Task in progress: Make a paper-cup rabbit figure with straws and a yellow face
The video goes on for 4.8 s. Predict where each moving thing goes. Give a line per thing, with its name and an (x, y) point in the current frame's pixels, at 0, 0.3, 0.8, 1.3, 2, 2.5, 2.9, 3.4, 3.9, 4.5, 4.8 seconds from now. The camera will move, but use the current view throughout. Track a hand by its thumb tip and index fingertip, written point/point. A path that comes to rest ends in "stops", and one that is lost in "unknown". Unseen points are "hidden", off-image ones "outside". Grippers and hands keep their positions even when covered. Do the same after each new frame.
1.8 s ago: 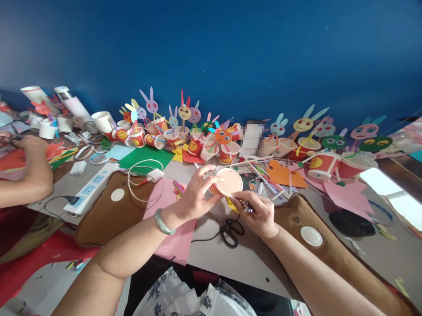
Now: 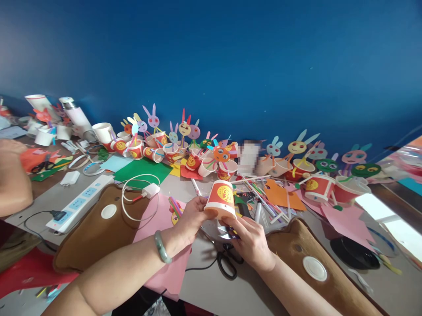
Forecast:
red and white paper cup with gold emblem: (221, 200) (224, 198) (228, 199) (224, 199) (221, 206) (218, 207) (218, 207) (219, 210) stops
small dark-handled scissors: (230, 232) (232, 230) (237, 227) (228, 225) (241, 216) (240, 216) (235, 223) (234, 213) stops
left hand: (221, 212)/(214, 203) (220, 212)/(211, 197) (224, 214)/(213, 211) (224, 219)/(215, 217) (229, 223)/(216, 187) (223, 224)/(219, 196) (219, 218)/(219, 200) (220, 224)/(220, 199) (219, 227)/(221, 198) (220, 226)/(224, 197) (221, 225)/(226, 198)
right hand: (236, 226)/(221, 219) (232, 227)/(221, 219) (229, 221)/(225, 219) (227, 222)/(218, 214) (228, 220)/(222, 228) (223, 221)/(224, 228) (221, 224)/(218, 226) (221, 218)/(225, 232) stops

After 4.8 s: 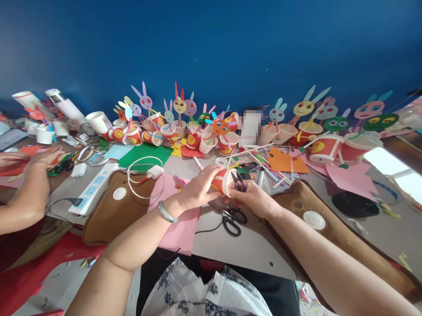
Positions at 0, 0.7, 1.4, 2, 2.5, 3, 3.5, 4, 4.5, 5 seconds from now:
right hand: (223, 190)/(228, 197) (224, 189)/(226, 195) (222, 189)/(228, 197) (222, 191)/(224, 197) (219, 193)/(222, 202) (219, 195)/(220, 200) (219, 194)/(221, 201) stops

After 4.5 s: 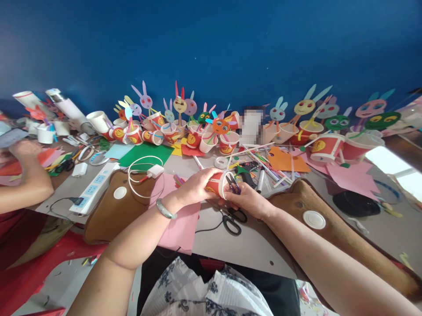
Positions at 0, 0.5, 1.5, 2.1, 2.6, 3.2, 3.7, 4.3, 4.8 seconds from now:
red and white paper cup with gold emblem: (218, 184) (218, 183) (218, 182) (219, 184) (219, 184) (219, 183) (220, 178) (211, 171) (213, 172)
left hand: (222, 197)/(224, 173) (221, 194)/(224, 172) (220, 195)/(223, 173) (220, 195)/(224, 173) (219, 197)/(224, 173) (214, 193)/(225, 172) (221, 191)/(222, 168) (215, 178)/(206, 155) (217, 180)/(212, 160)
right hand: (220, 193)/(222, 199) (221, 190)/(223, 198) (219, 192)/(223, 198) (218, 193)/(223, 199) (219, 192)/(220, 201) (219, 191)/(224, 197) (222, 184)/(222, 191) (239, 192)/(236, 198) (225, 192)/(225, 190)

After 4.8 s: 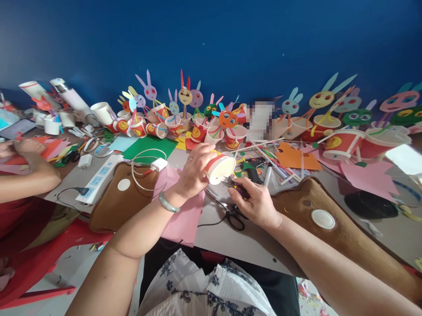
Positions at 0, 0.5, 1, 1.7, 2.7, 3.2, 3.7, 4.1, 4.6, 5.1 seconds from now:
red and white paper cup with gold emblem: (218, 167) (221, 167) (222, 169) (225, 171) (225, 172) (224, 173) (224, 172) (224, 171) (225, 176) (225, 176)
left hand: (222, 175)/(218, 154) (217, 177)/(225, 159) (219, 178)/(227, 163) (218, 175)/(228, 167) (221, 183)/(227, 161) (222, 183)/(227, 161) (218, 180)/(225, 159) (219, 183)/(227, 160) (218, 189)/(228, 162) (221, 187)/(229, 162)
right hand: (230, 187)/(230, 185) (228, 188)/(228, 185) (227, 188)/(229, 189) (230, 190)/(232, 191) (229, 190)/(235, 196) (229, 191)/(235, 199) (228, 190)/(234, 199) (229, 189)/(234, 197) (227, 192)/(236, 201) (227, 192)/(233, 199)

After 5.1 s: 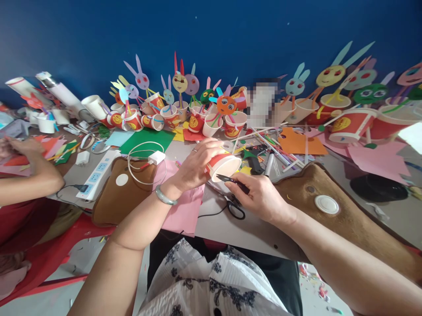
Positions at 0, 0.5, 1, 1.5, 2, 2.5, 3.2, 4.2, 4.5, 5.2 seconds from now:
red and white paper cup with gold emblem: (224, 166) (222, 159) (223, 163) (223, 163) (225, 163) (222, 165) (220, 166) (230, 171) (220, 177) (223, 186)
small dark-handled scissors: (233, 182) (237, 182) (239, 183) (238, 184) (234, 180) (233, 177) (233, 175) (255, 165) (245, 166) (241, 168)
left hand: (219, 178)/(227, 151) (218, 170)/(222, 148) (218, 172)/(223, 157) (217, 170)/(221, 158) (223, 177)/(225, 149) (220, 168)/(225, 157) (216, 166)/(221, 159) (236, 177)/(228, 149) (225, 165)/(225, 155) (229, 174)/(224, 175)
right hand: (226, 182)/(233, 189) (227, 181)/(239, 193) (228, 181)/(242, 193) (228, 181)/(238, 191) (229, 179)/(236, 189) (233, 178)/(235, 186) (232, 177)/(234, 187) (242, 164)/(241, 160) (236, 169)/(236, 172) (232, 171)/(232, 170)

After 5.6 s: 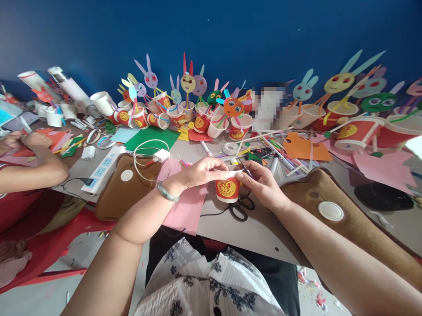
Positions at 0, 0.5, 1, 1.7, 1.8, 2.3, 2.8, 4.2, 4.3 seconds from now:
red and white paper cup with gold emblem: (227, 187) (227, 186) (233, 167) (236, 167) (235, 167) (239, 159) (239, 152) (233, 146) (233, 146)
small dark-handled scissors: (245, 169) (245, 169) (248, 171) (250, 171) (251, 172) (265, 168) (245, 173) stops
left hand: (237, 175)/(229, 178) (236, 173)/(226, 175) (228, 156)/(225, 163) (227, 169)/(226, 170) (226, 169)/(225, 172) (227, 165)/(223, 167) (230, 161)/(230, 164) stops
right hand: (235, 172)/(236, 171) (235, 171)/(233, 166) (228, 178)/(237, 159) (233, 176)/(238, 159) (233, 175)/(237, 159) (246, 170)/(255, 156) (237, 174)/(239, 166) (242, 172)/(244, 173) (242, 173)/(244, 173)

